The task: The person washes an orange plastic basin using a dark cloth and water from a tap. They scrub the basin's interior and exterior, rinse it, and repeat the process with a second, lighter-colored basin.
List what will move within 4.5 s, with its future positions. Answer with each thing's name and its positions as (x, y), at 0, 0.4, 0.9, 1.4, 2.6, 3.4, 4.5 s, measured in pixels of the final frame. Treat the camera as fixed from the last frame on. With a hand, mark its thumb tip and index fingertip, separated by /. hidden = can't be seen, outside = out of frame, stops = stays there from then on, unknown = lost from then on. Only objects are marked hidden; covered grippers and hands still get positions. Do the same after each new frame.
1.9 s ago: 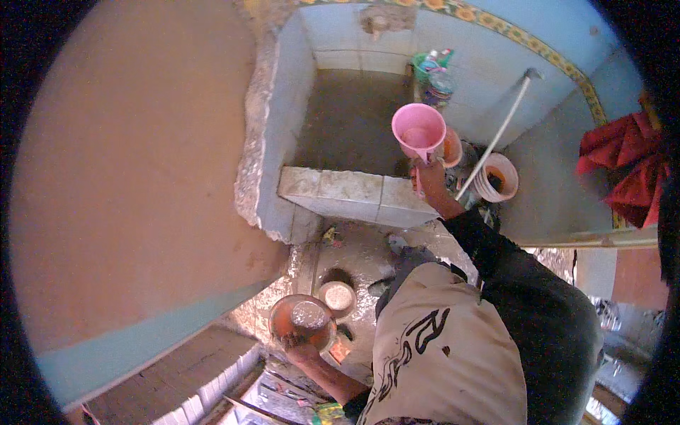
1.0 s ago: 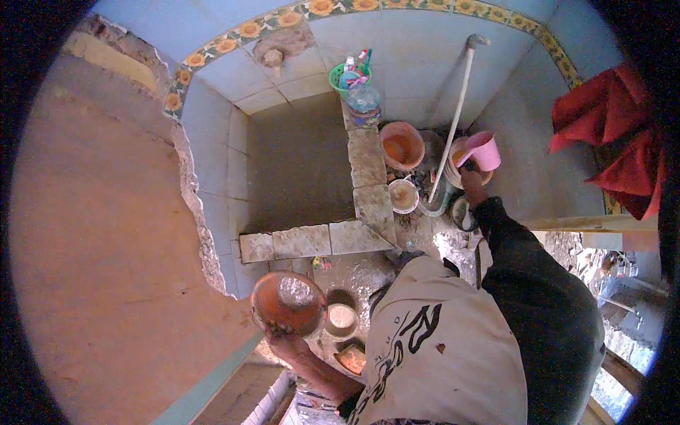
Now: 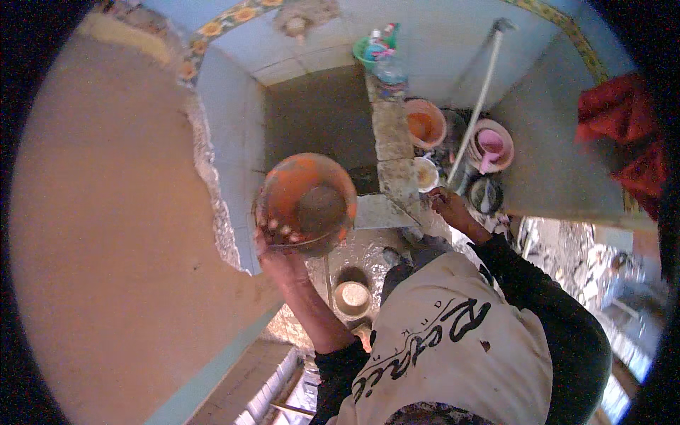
orange plastic bucket: (306, 204) (301, 213) (304, 215) (300, 220) stops
pink plastic water dipper: (490, 145) (490, 145) (490, 145) (490, 145) (455, 138) (427, 125) (427, 125)
dark cloth: (488, 151) (488, 151) (488, 151) (488, 151) (488, 151) hidden (446, 141)
left hand: (261, 232)/(266, 220) (258, 252)/(265, 249) (342, 242)/(323, 242) (389, 155)/(364, 156) (394, 154)/(369, 154) (395, 151)/(368, 154) (403, 153)/(378, 150)
right hand: (432, 200)/(433, 196) (460, 238)/(460, 240) (477, 218)/(476, 220) (481, 184)/(476, 183) (468, 173)/(465, 179) (482, 153)/(483, 149) (449, 141)/(442, 131)

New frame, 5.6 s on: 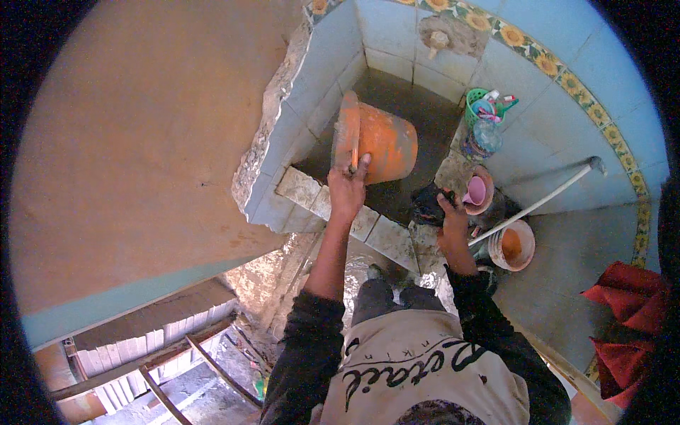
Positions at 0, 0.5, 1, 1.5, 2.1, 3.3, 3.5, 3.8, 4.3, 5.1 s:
orange plastic bucket: (374, 140) (373, 139) (360, 121) (365, 149) (365, 145) (376, 151) (388, 153) (375, 151) (368, 160) (357, 144)
dark cloth: (430, 203) (415, 169) (379, 137) (388, 130) (378, 143) (416, 142) (401, 142) (376, 141) (404, 162) (371, 156)
left hand: (370, 157)/(364, 162) (371, 138)/(363, 134) (364, 129)/(362, 132) (362, 144)/(359, 157) (344, 137)/(358, 147) (354, 133)/(352, 141) (371, 137)/(365, 152) (361, 135)/(358, 150) (346, 142)/(352, 150) (335, 147)/(340, 144)
right hand: (440, 195)/(443, 188) (412, 168)/(422, 165) (384, 137)/(385, 136) (376, 133)/(379, 129) (374, 150)/(381, 140) (406, 136)/(402, 134) (402, 140)/(397, 135) (371, 136)/(378, 127) (400, 179)/(401, 175) (366, 165)/(372, 163)

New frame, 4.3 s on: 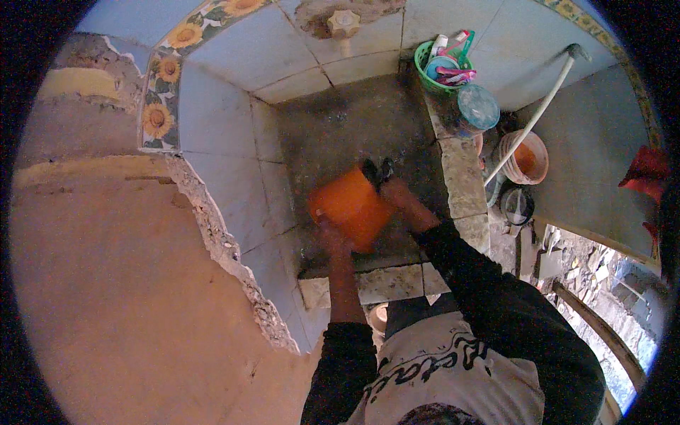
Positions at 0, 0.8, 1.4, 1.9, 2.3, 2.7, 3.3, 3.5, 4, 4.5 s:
orange plastic bucket: (350, 207) (326, 200) (327, 187) (349, 189) (349, 197) (331, 202) (357, 174) (357, 183) (356, 171) (361, 173)
dark cloth: (376, 173) (347, 200) (359, 200) (363, 161) (400, 198) (337, 232) (380, 198) (371, 195) (385, 196) (401, 185)
left hand: (317, 214)/(327, 210) (312, 226)/(311, 215) (306, 219)/(307, 205) (320, 211)/(329, 199) (319, 210)/(321, 206) (327, 214)/(341, 204) (372, 196)/(377, 196) (368, 211)/(363, 207) (350, 205)/(331, 202) (371, 204)/(372, 206)
right hand: (386, 190)/(382, 184) (350, 211)/(351, 202) (367, 207)/(372, 190) (359, 165)/(352, 157) (411, 183)/(410, 179) (346, 221)/(341, 214) (376, 184)/(378, 174) (366, 195)/(368, 185) (373, 189)/(373, 182) (389, 175)/(388, 166)

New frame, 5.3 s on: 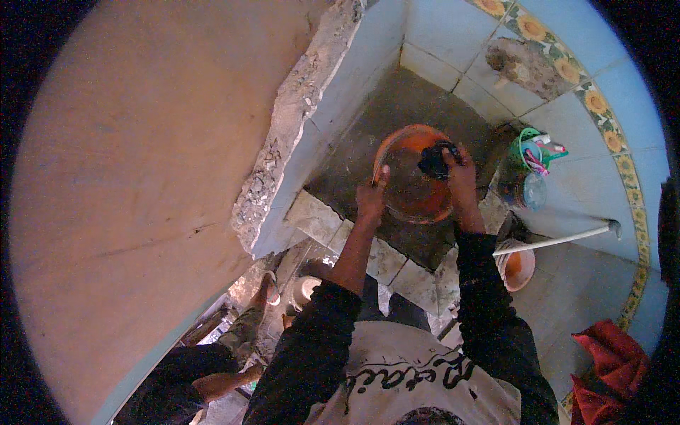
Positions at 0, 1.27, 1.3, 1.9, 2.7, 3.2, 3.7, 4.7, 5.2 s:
orange plastic bucket: (416, 174) (403, 178) (407, 179) (400, 186) (391, 167) (395, 170) (402, 176) (420, 175) (409, 189)
dark cloth: (437, 159) (372, 175) (377, 172) (419, 154) (423, 169) (392, 200) (386, 186) (400, 153) (434, 158)
left hand: (386, 169)/(384, 180) (363, 185)/(362, 203) (366, 184)/(365, 202) (368, 178)/(360, 194) (358, 161)/(352, 178) (367, 165)/(363, 182) (365, 168)/(365, 182) (372, 176)/(370, 178) (366, 171)/(367, 175)
right hand: (447, 150)/(446, 148) (367, 172)/(369, 164) (373, 170)/(374, 162) (427, 154)/(422, 140) (434, 173)/(433, 161) (401, 203)/(401, 202) (391, 183)/(387, 172) (386, 154)/(387, 153) (435, 148)/(439, 149)

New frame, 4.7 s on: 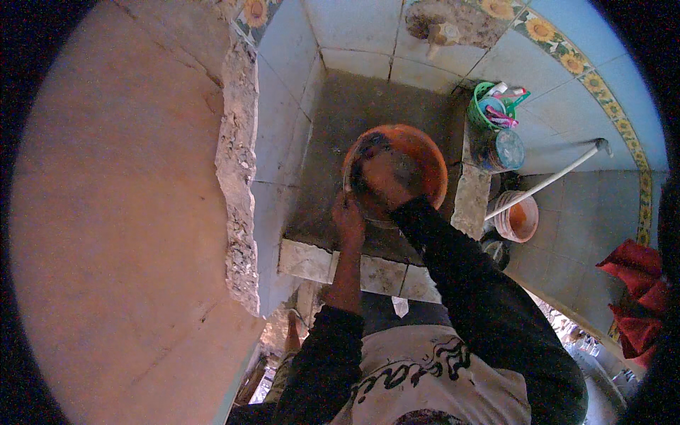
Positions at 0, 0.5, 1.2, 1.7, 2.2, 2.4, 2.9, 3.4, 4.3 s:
orange plastic bucket: (395, 173) (389, 192) (353, 175) (371, 179) (370, 167) (378, 168) (367, 168) (365, 170) (381, 174)
dark cloth: (368, 157) (405, 148) (393, 193) (411, 189) (404, 203) (398, 210) (403, 151) (409, 154) (407, 204)
left hand: (348, 193)/(348, 194) (340, 191)/(343, 193) (313, 200)/(314, 198) (322, 196)/(329, 195) (338, 202)/(344, 202) (350, 199)/(357, 199) (362, 211)/(354, 208) (337, 163)/(328, 164) (356, 160)/(341, 162)
right hand: (354, 165)/(355, 163) (402, 138)/(407, 136) (402, 181)/(405, 184) (415, 179)/(420, 174) (402, 205)/(405, 192) (391, 220)/(391, 207) (407, 143)/(410, 140) (409, 139)/(410, 133) (410, 200)/(421, 190)

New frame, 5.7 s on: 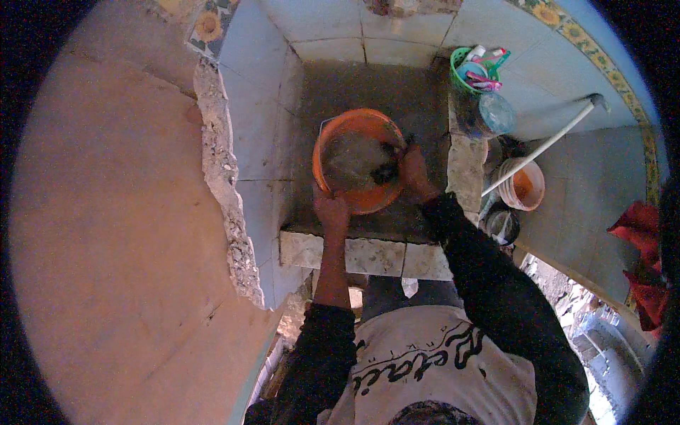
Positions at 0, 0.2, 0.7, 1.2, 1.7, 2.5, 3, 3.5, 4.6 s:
orange plastic bucket: (359, 161) (359, 162) (363, 165) (346, 137) (377, 135) (358, 153) (357, 160) (363, 162) (361, 168)
dark cloth: (388, 167) (390, 153) (399, 155) (391, 172) (389, 173) (386, 167) (388, 132) (395, 156) (404, 149)
left hand: (339, 190)/(320, 176) (336, 186)/(321, 175) (335, 189)/(324, 180) (348, 170)/(346, 169) (355, 167)/(366, 164) (351, 186)/(328, 170) (343, 186)/(325, 170) (345, 180)/(327, 169) (342, 191)/(325, 183)
right hand: (394, 148)/(403, 144) (398, 148)/(406, 141) (401, 151)/(411, 148) (409, 167)/(414, 164) (379, 170)/(376, 163) (389, 169)/(381, 160) (397, 150)/(383, 131) (397, 160)/(389, 146) (396, 170)/(394, 153)

